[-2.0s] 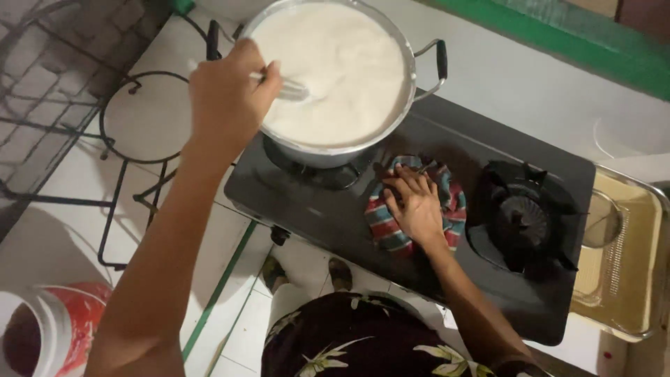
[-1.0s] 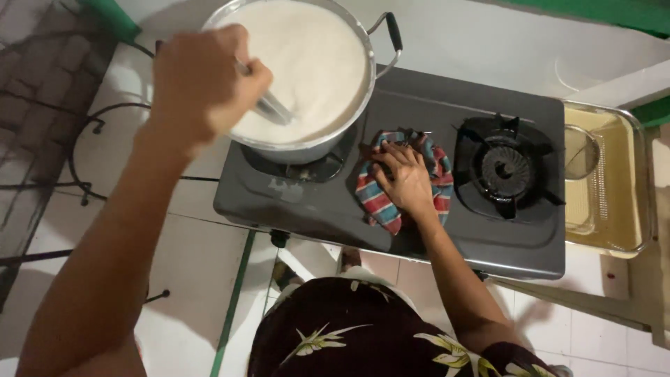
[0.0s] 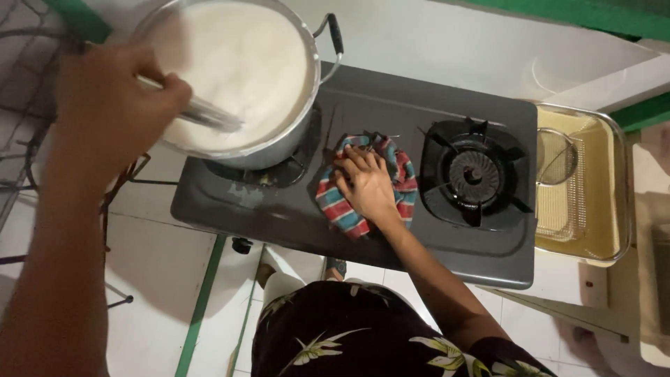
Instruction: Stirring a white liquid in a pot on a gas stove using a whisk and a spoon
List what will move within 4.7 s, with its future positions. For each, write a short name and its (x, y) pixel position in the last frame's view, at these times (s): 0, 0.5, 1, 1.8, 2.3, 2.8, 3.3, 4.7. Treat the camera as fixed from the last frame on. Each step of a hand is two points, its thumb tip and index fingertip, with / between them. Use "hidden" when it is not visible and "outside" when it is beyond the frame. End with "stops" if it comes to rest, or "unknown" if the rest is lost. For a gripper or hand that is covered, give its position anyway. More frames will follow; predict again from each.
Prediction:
long metal stirring spoon: (204, 112) (157, 65) (212, 34) (184, 105) (202, 84) (219, 65) hidden hidden
left hand: (176, 80)/(157, 91) (114, 14)/(99, 34) outside/(173, 12) outside/(166, 43) outside/(158, 2) outside/(182, 14) outside/(153, 18) outside/(180, 6)

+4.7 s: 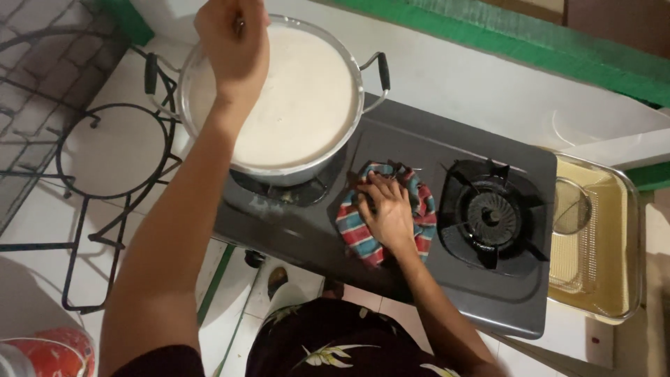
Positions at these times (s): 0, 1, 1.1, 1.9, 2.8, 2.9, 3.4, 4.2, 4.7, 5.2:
long metal stirring spoon: hidden hidden hidden (267, 97) (272, 70) (273, 81) (234, 109) (241, 118) (252, 110) (262, 102)
left hand: outside/(251, 36) (229, 2)/(239, 48) (235, 3)/(238, 51) outside/(240, 41) outside/(236, 34) outside/(239, 42) outside/(226, 47) (221, 15)/(223, 61) outside/(218, 28) (218, 10)/(229, 51)

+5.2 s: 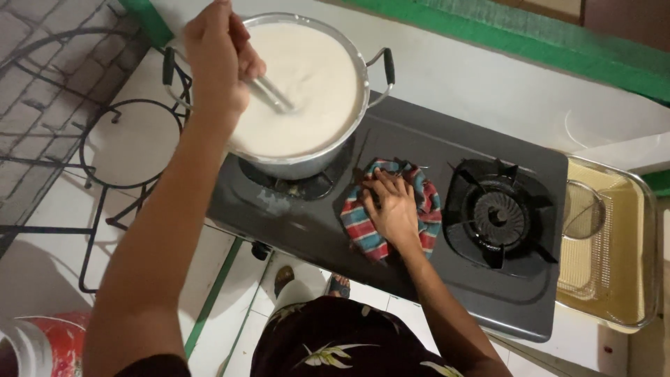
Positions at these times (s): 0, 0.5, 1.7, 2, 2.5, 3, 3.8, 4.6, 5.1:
long metal stirring spoon: (271, 92) hidden hidden (289, 59) (260, 104) (258, 99) (256, 93) (278, 62) (272, 93)
left hand: (232, 3)/(241, 42) outside/(232, 32) outside/(237, 17) outside/(258, 26) (276, 6)/(273, 54) outside/(273, 20) outside/(262, 33) outside/(242, 19) outside/(251, 33)

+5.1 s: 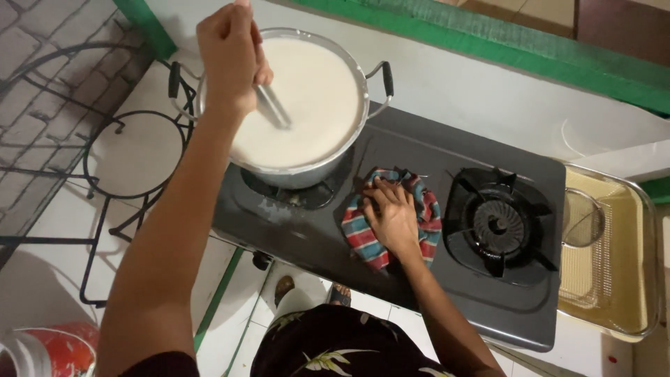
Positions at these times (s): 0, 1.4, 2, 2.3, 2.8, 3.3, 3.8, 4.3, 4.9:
long metal stirring spoon: (271, 105) hidden (289, 76) (281, 111) (287, 101) (294, 91) (315, 101) (337, 112) (348, 130)
left hand: (248, 6)/(250, 48) (276, 5)/(262, 47) (231, 5)/(250, 39) (260, 12)/(263, 61) outside/(255, 35) (271, 14)/(277, 54) (304, 61)/(313, 71) (346, 131)/(336, 104) (414, 275)/(412, 236)
right hand: (366, 202)/(366, 191) (366, 201)/(366, 191) (367, 200)/(366, 190) (366, 201)/(365, 191) (367, 201)/(367, 193) (366, 201)/(367, 192) (370, 197)/(371, 175) (333, 113)/(326, 86) (353, 137)/(365, 114)

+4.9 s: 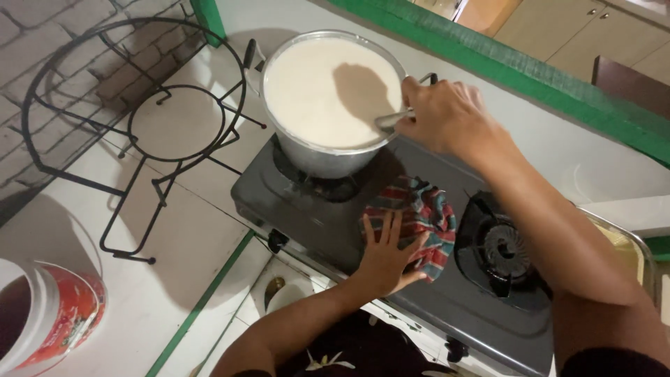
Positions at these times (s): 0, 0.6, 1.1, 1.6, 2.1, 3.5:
long metal stirring spoon: (394, 119) (388, 79) (332, 76) (358, 111) (377, 63) (365, 80)
red and blue striped cloth: (410, 225) (265, 247) (177, 272) (181, 280) (179, 276) (200, 263)
left hand: (422, 274)/(428, 233) (264, 279)/(247, 252) (186, 281)/(155, 286) (202, 253)/(151, 269) (200, 246)/(143, 261) (197, 267)/(183, 259)
right hand: (398, 126)/(411, 108) (377, 85)/(409, 75) (315, 78)/(352, 80) (356, 106)/(379, 102) (366, 69)/(406, 50) (344, 87)/(376, 79)

